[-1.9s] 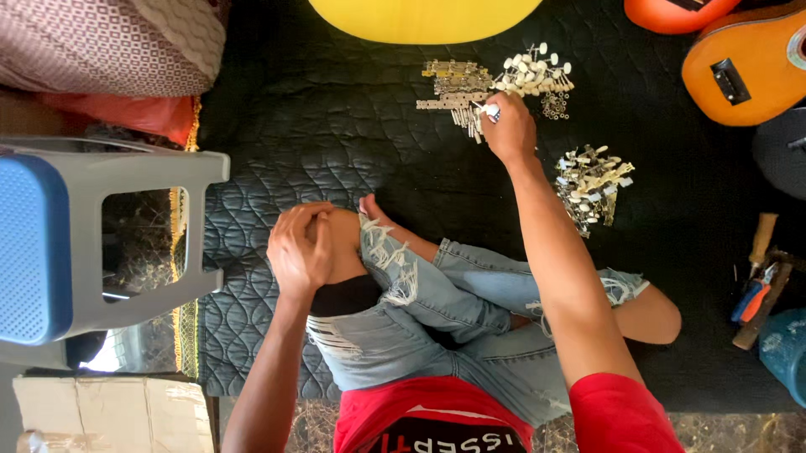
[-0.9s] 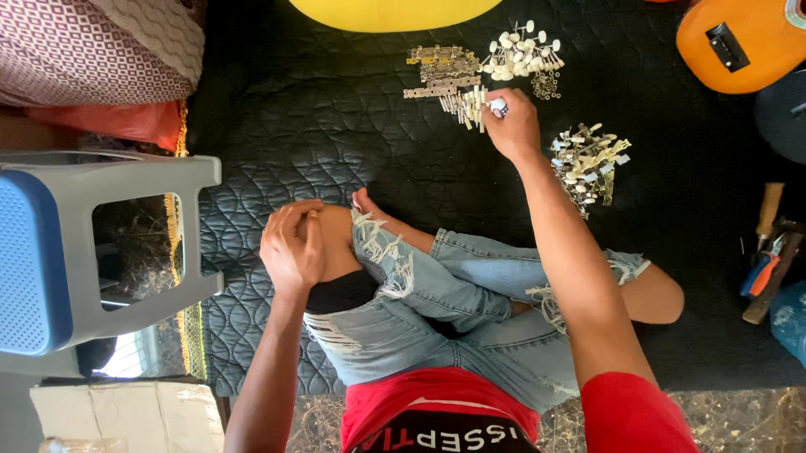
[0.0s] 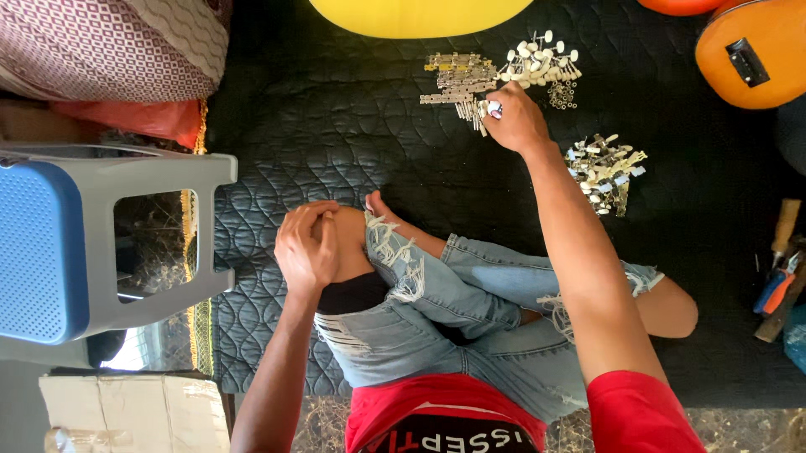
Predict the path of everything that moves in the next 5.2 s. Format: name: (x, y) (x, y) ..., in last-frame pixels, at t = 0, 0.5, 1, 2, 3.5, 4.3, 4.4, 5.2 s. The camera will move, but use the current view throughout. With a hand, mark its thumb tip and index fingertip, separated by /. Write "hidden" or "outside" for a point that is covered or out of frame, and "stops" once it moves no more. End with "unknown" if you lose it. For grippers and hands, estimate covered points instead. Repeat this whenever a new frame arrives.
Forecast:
stars-and-stripes screwdriver: (494, 109) (483, 111) (505, 149) (503, 214) stops
shiny metal tuner mounting plate: (446, 98) (446, 98) (446, 98) (446, 98) (472, 92) stops
left hand: (324, 219)/(338, 212) (326, 214)/(337, 211) (328, 215)/(339, 212) (418, 150)/(416, 145) (452, 89)/(451, 92) (454, 95)/(456, 89) (454, 94)/(455, 90) (452, 86)/(459, 91)
right hand: (482, 116)/(487, 95) (476, 124)/(474, 102) (494, 160)/(492, 142) (486, 216)/(490, 208) (483, 215)/(490, 209) (484, 214)/(492, 206) (485, 213)/(491, 207) (478, 212)/(484, 196)

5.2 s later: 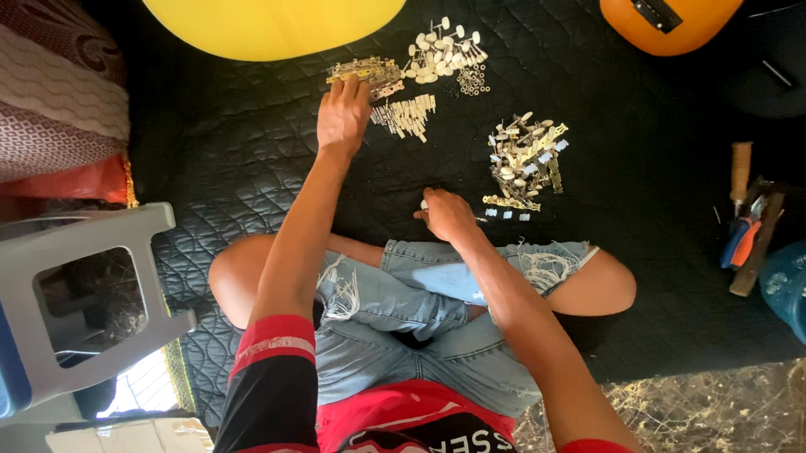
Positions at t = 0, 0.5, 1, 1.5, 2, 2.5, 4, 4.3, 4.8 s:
left hand: (354, 94)/(361, 98) (368, 106)/(364, 107) (369, 102)/(365, 102) (365, 101)/(365, 100) (367, 102)/(366, 100) (360, 98)/(360, 91) (361, 110)/(361, 75) (399, 214)/(398, 176) (379, 147)/(384, 125)

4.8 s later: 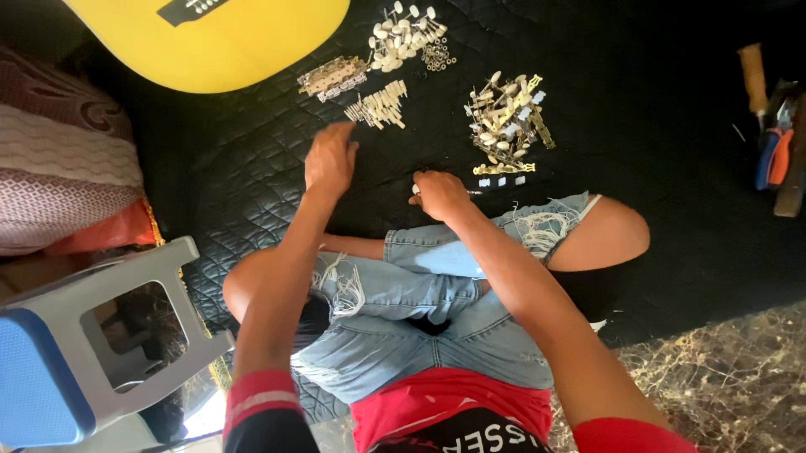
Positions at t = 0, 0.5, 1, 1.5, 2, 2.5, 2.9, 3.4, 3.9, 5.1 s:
left hand: (354, 146)/(354, 124) (360, 125)/(357, 97) (361, 128)/(356, 94) (362, 129)/(358, 100) (364, 131)/(357, 93) (365, 129)/(358, 104) (365, 128)/(361, 107) (366, 131)/(358, 97) (363, 131)/(355, 103) (377, 205)/(368, 179)

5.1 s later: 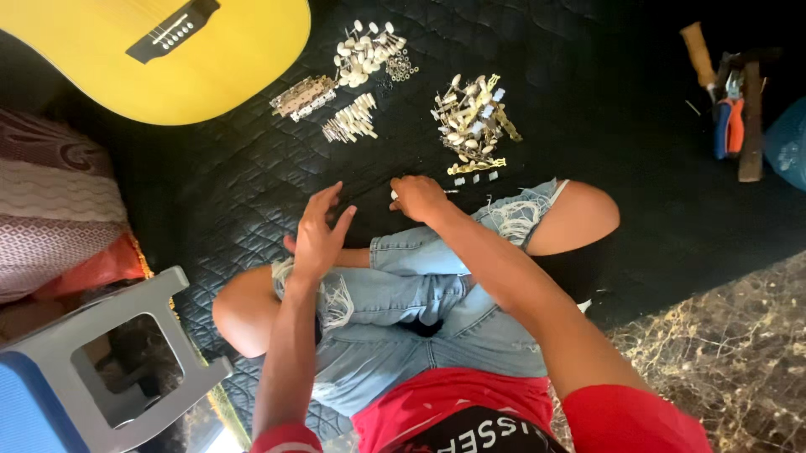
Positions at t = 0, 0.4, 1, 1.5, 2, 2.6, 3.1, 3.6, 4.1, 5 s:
stars-and-stripes screwdriver: (412, 194) (392, 169) (497, 80) (490, 91) (509, 88) (497, 99) (486, 112) (491, 105) (508, 79) (391, 186)
silver tuner strip with three white knobs: hidden hidden hidden hidden hidden (471, 95) (471, 95) (471, 95) (476, 82) (361, 193)
left hand: (352, 210)/(341, 185) (349, 200)/(339, 179) (352, 197)/(347, 177) (349, 194)/(344, 178) (349, 196)/(344, 181) (352, 198)/(346, 180) (352, 197)/(347, 182) (352, 198)/(347, 182) (351, 198)/(347, 179) (341, 187)/(344, 179)
right hand: (393, 205)/(398, 192) (378, 178)/(386, 175) (478, 80)/(483, 73) (478, 100)/(487, 92) (490, 100)/(491, 91) (486, 111)/(487, 101) (479, 132)/(481, 119) (482, 121)/(489, 111) (475, 82)/(485, 83) (367, 194)/(366, 187)

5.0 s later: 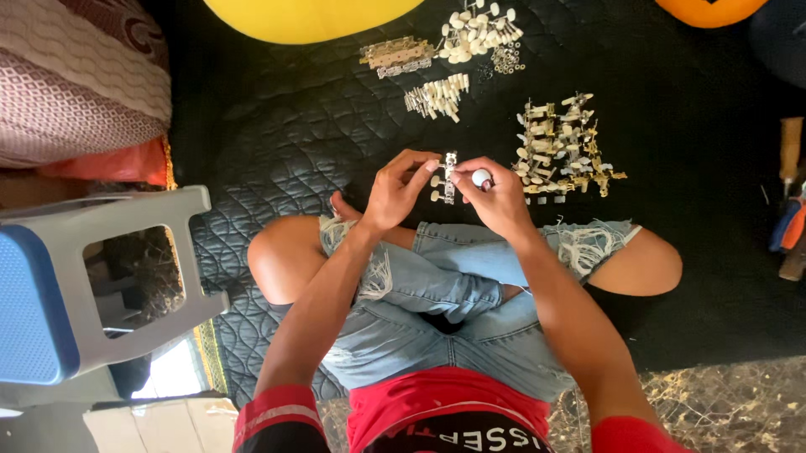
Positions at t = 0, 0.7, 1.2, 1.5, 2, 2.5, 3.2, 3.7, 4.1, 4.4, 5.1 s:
stars-and-stripes screwdriver: (482, 180) (489, 170) (490, 167) (500, 163) (500, 163) (475, 179) (457, 192) (465, 170) (501, 164) (490, 152) (463, 165)
silver tuner strip with three white knobs: (450, 177) (455, 169) (456, 168) (465, 160) (464, 159) (437, 180) (414, 161) stops
left hand: (433, 165)/(437, 157) (435, 166)/(436, 165) (444, 178)/(445, 167) (448, 184)/(449, 181) (447, 185)/(450, 174) (435, 172)/(443, 150) (406, 150)/(412, 132) (417, 155)/(421, 135) (423, 159)/(415, 133) (421, 159)/(420, 139) (418, 159)/(416, 144)
right hand: (454, 180)/(455, 172) (459, 167)/(461, 164) (462, 165)/(464, 165) (469, 158)/(470, 156) (473, 154)/(472, 155) (448, 181)/(445, 173) (448, 200)/(450, 182) (453, 173)/(455, 162) (504, 136)/(500, 146) (503, 145)/(497, 136) (471, 168)/(469, 158)

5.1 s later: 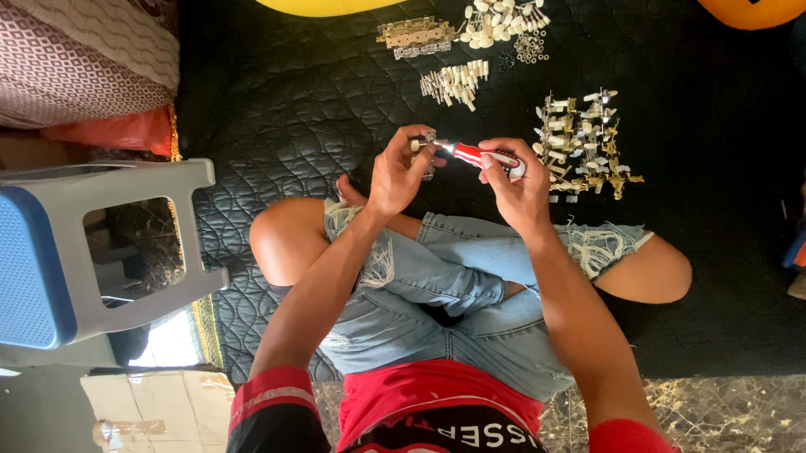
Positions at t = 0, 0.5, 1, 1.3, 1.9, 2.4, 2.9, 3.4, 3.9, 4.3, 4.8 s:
stars-and-stripes screwdriver: (477, 156) (468, 163) (462, 166) (460, 174) (456, 170) (464, 164) (468, 158) (467, 159) stops
right hand: (486, 159)/(485, 149) (466, 169)/(469, 152) (462, 172)/(466, 155) (456, 179)/(457, 168) (453, 181)/(467, 163) (459, 172)/(478, 155) (465, 164)/(491, 145) (471, 170)/(488, 148) (465, 171)/(479, 149) (462, 172)/(484, 146) (463, 168)/(478, 148)

